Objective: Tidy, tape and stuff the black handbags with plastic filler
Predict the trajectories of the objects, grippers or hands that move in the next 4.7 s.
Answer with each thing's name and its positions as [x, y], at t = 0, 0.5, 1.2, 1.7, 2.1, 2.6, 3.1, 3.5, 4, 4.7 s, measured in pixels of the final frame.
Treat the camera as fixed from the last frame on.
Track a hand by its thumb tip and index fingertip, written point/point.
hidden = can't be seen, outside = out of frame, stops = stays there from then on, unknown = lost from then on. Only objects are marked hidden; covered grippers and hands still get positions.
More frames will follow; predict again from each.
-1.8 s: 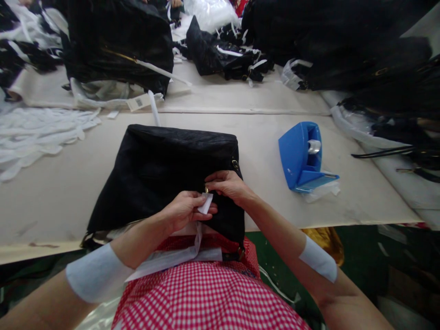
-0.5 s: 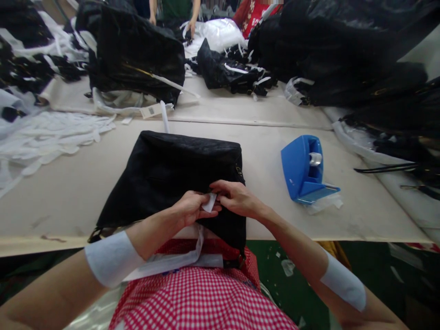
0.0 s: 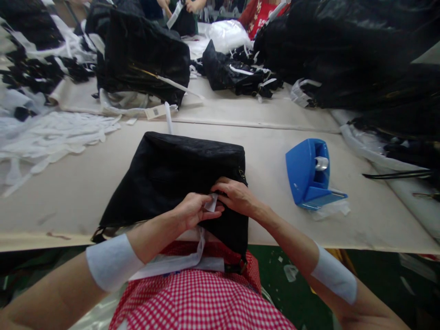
small white wrapping paper: [212, 203] [209, 197] [211, 186] [212, 185] [212, 186] [213, 183] [213, 183] hidden hidden [212, 190]
left hand: [213, 202]/[218, 200] [210, 199]/[218, 197] [212, 191]/[210, 192] [211, 191]/[211, 191] [210, 191]/[211, 191] [212, 190]/[214, 189] [208, 187]/[212, 190] [210, 185]/[213, 187] stops

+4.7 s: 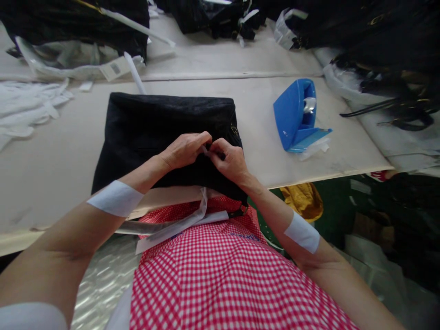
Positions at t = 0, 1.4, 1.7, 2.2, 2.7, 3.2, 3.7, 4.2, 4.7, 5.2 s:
left hand: [201, 148]/[208, 148] [202, 150]/[204, 151] [203, 151]/[204, 150] [206, 150]/[213, 152] [207, 152]/[203, 154] [204, 153]/[205, 153] [206, 154]/[206, 153] [204, 151]/[205, 155] [203, 154]/[201, 158] [204, 156]/[201, 158]

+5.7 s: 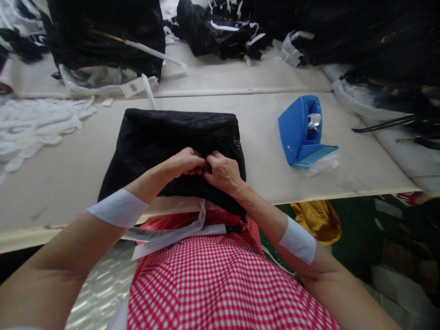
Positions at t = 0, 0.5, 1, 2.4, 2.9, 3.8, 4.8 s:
black handbag: [177, 160] [177, 161] [177, 160] [176, 158] [168, 153] [170, 155] [173, 159]
left hand: [204, 167]/[201, 170] [203, 160]/[205, 158] [198, 160]/[201, 167] [205, 163]/[203, 164] [202, 158]/[200, 164] [204, 158]/[202, 162] unknown
right hand: [205, 168]/[206, 166] [206, 166]/[205, 162] [207, 167]/[207, 165] [218, 164]/[209, 155] [352, 136]/[342, 140] [318, 174]/[328, 177] [206, 163]/[212, 168]

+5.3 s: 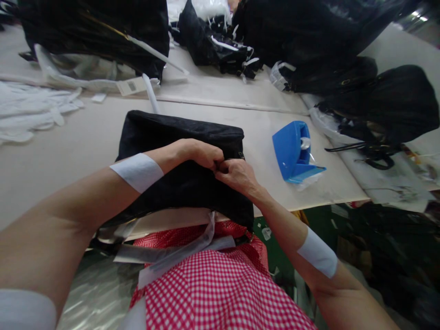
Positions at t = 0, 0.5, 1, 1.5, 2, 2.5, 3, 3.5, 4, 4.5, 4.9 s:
small white wrapping paper: hidden hidden hidden hidden hidden hidden [212, 172] [211, 169] [215, 168] [223, 169] [224, 169]

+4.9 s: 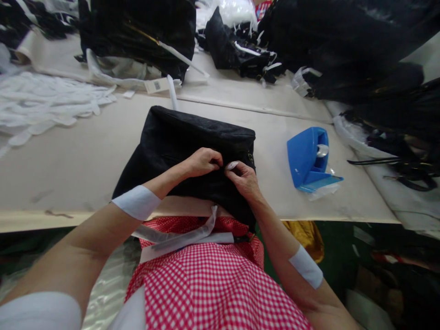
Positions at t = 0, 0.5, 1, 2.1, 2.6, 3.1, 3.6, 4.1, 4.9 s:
small white wrapping paper: [232, 166] [232, 163] [230, 162] [230, 162] [224, 164] [226, 164] [221, 169] [220, 172] hidden
left hand: [214, 166]/[222, 168] [217, 165]/[220, 169] [219, 169]/[223, 173] [224, 176]/[223, 176] [221, 177]/[227, 180] [221, 175]/[224, 178] [225, 171]/[224, 173] [219, 171]/[223, 172] [216, 173]/[223, 172]
right hand: [225, 171]/[226, 171] [227, 169]/[226, 169] [228, 170]/[225, 170] [231, 173]/[231, 170] [231, 177]/[230, 169] [227, 177]/[228, 171] [230, 175]/[228, 171] [225, 169]/[224, 167] [220, 177]/[216, 176]

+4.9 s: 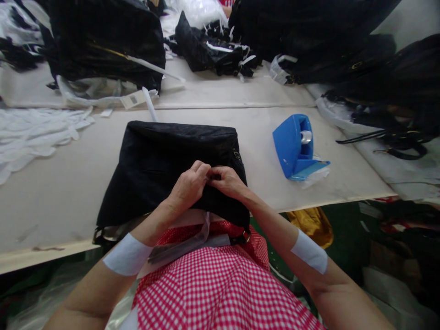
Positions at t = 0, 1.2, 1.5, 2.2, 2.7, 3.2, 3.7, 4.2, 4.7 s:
small white wrapping paper: hidden [213, 171] [213, 165] [216, 183] [218, 166] [210, 168] [204, 168] [213, 174] hidden
black handbag: [177, 174] [181, 171] [178, 173] [187, 168] [187, 165] [186, 166] [186, 166] [185, 172] [178, 175]
left hand: [202, 179]/[209, 177] [179, 167]/[181, 172] [205, 180]/[210, 172] [216, 177]/[217, 171] [215, 174]/[215, 172] [213, 175]/[209, 178] [205, 176]/[202, 179] [207, 177]/[208, 179] [207, 183]/[207, 183]
right hand: [209, 181]/[204, 181] [211, 179]/[211, 177] [211, 174]/[211, 174] [207, 177]/[214, 171] [218, 170]/[213, 164] [218, 185]/[219, 174] [211, 179]/[207, 178] [213, 177]/[208, 177] [211, 179]/[210, 181]

